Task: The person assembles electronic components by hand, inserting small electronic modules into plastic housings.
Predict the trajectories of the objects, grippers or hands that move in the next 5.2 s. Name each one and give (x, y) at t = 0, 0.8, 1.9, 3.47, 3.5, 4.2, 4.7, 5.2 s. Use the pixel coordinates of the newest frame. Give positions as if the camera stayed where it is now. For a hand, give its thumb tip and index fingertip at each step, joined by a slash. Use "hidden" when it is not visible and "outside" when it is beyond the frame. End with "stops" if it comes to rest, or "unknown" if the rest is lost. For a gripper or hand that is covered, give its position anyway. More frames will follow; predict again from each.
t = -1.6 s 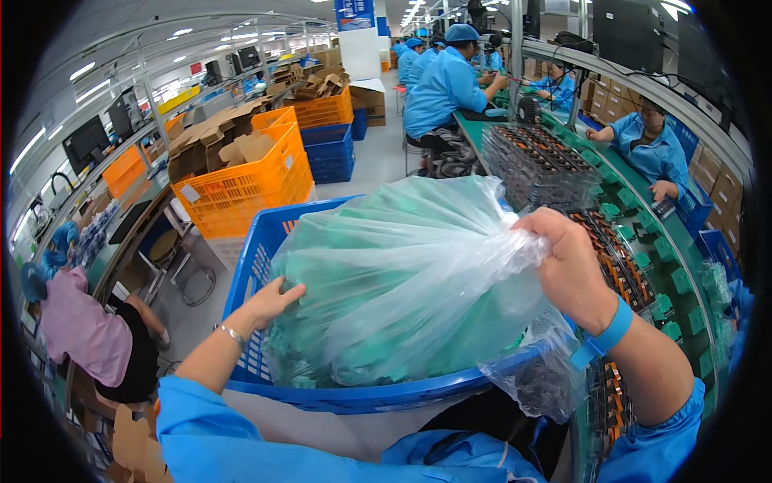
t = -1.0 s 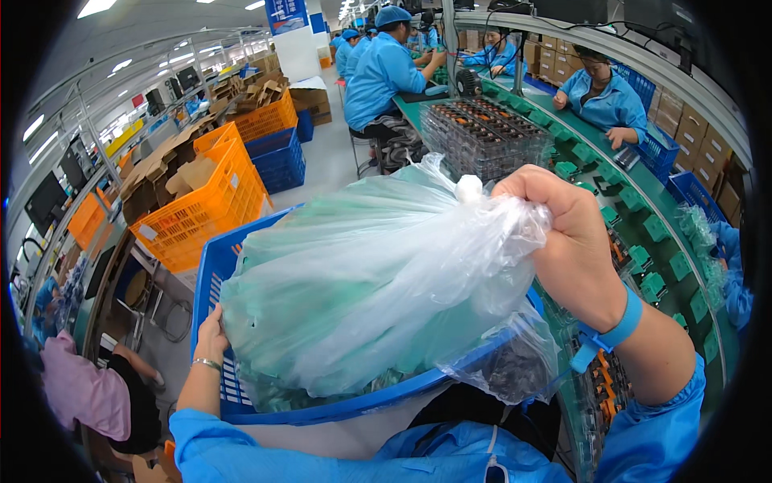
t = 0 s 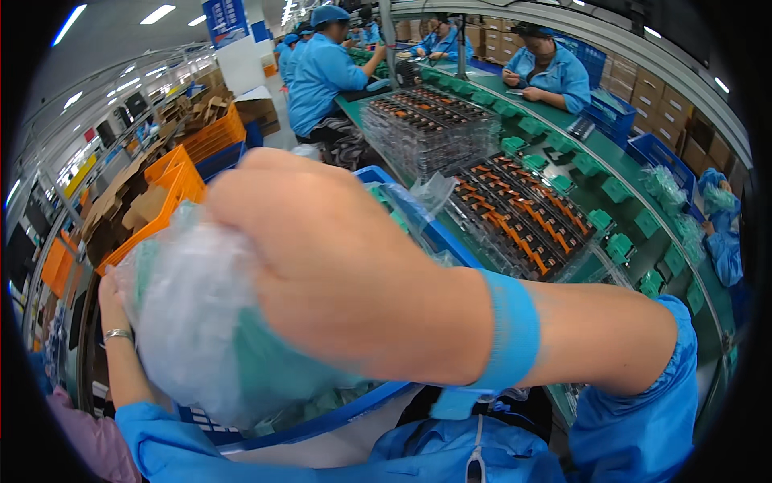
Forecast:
large translucent plastic bag: (229, 326) (252, 288) (268, 320) (442, 294) stops
green plastic housing: hidden hidden hidden hidden hidden (546, 329) (616, 339) (617, 333)
left hand: (117, 257)/(127, 259) (49, 178)/(68, 166) (109, 272)/(117, 280) (407, 329)/(406, 304) (399, 325)/(401, 306) (555, 330)/(560, 311) (602, 330)/(613, 334) (604, 315)/(612, 334)
right hand: (261, 249)/(237, 241) (392, 237)/(370, 225) (349, 232)/(337, 227) unknown

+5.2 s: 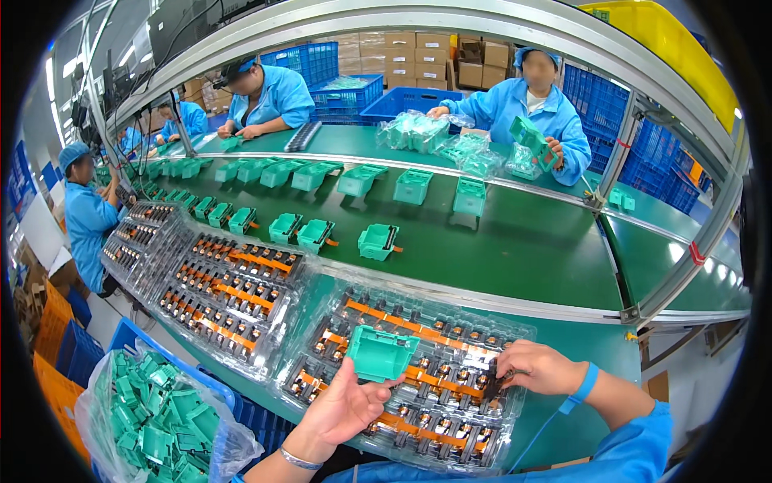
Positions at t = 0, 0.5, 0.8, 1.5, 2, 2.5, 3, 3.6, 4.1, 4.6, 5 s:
green plastic housing: (381, 354) (388, 360) (395, 357) (410, 359) (420, 368) (447, 303) (436, 251) (400, 248) stops
green plastic housing: hidden hidden hidden hidden hidden hidden hidden hidden (213, 409) (391, 361) (406, 371)
black module with orange ribbon cable: (492, 383) (484, 334) (476, 324) (450, 344) (445, 355) (451, 290) (453, 249) (413, 249) stops
black module with orange ribbon cable: hidden hidden hidden hidden hidden hidden hidden hidden (482, 392) (471, 350) (439, 351)
left hand: (340, 354)/(382, 354) (355, 346)/(386, 343) (377, 363)/(385, 346) (407, 378)/(388, 350) (417, 388)/(402, 355) (386, 389)/(365, 354) (182, 429)/(170, 416) (149, 418)/(140, 402) (197, 403)/(208, 383) (388, 392)/(367, 351) (406, 406)/(386, 360)
right hand: (506, 388)/(498, 373) (490, 325)/(474, 316) (477, 338)/(459, 331) (449, 362)/(454, 344) (441, 371)/(446, 352) (469, 304)/(478, 296) (455, 245)/(459, 244) (486, 306)/(482, 299) (492, 396)/(478, 384) (472, 366)/(471, 350) (445, 369)/(445, 352)

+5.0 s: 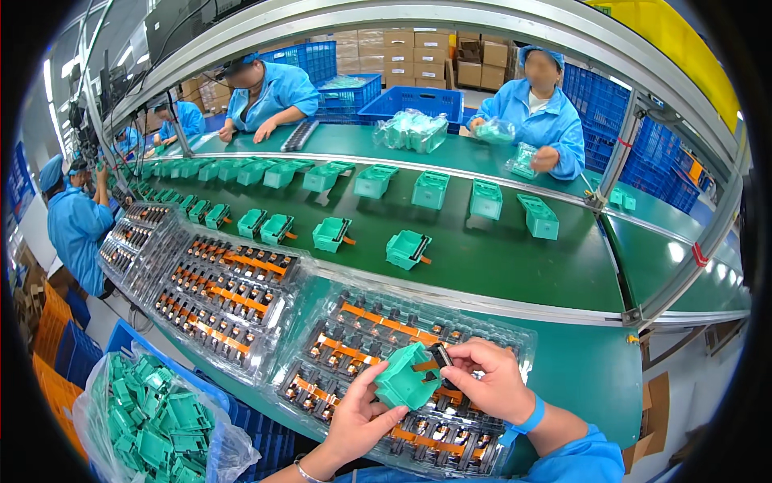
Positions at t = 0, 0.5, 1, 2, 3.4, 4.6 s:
green plastic housing: (407, 377) (411, 380) (414, 388) (430, 265) stops
green plastic housing: hidden hidden hidden hidden (392, 369) (425, 390)
black module with orange ribbon cable: (440, 356) (440, 360) (436, 376) (447, 264) stops
black module with orange ribbon cable: hidden hidden hidden hidden (483, 347) (449, 377)
left hand: (406, 412)/(386, 365) (407, 417)/(389, 369) (409, 422)/(396, 374) (185, 416)/(165, 394) (368, 379)/(362, 366) (419, 402)/(398, 381)
right hand: (447, 374)/(447, 357) (447, 375)/(447, 358) (437, 384)/(437, 370) (492, 261)/(491, 257) (481, 359)/(480, 339) (450, 385)/(449, 371)

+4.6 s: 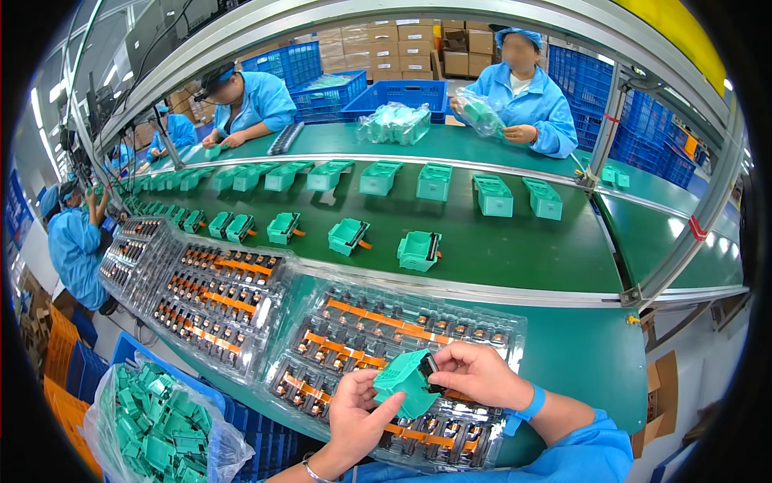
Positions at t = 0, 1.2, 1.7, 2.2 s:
green plastic housing: (407, 383) (461, 249) (448, 257) (448, 257)
black module with orange ribbon cable: (429, 368) (478, 246) (465, 257) (465, 257)
left hand: (401, 395)/(379, 374) (168, 437)/(153, 420) (201, 458)/(200, 433) (113, 416)/(99, 387)
right hand: (434, 376)/(432, 362) (484, 247)/(484, 250) (489, 301)/(486, 299) (456, 370)/(446, 360)

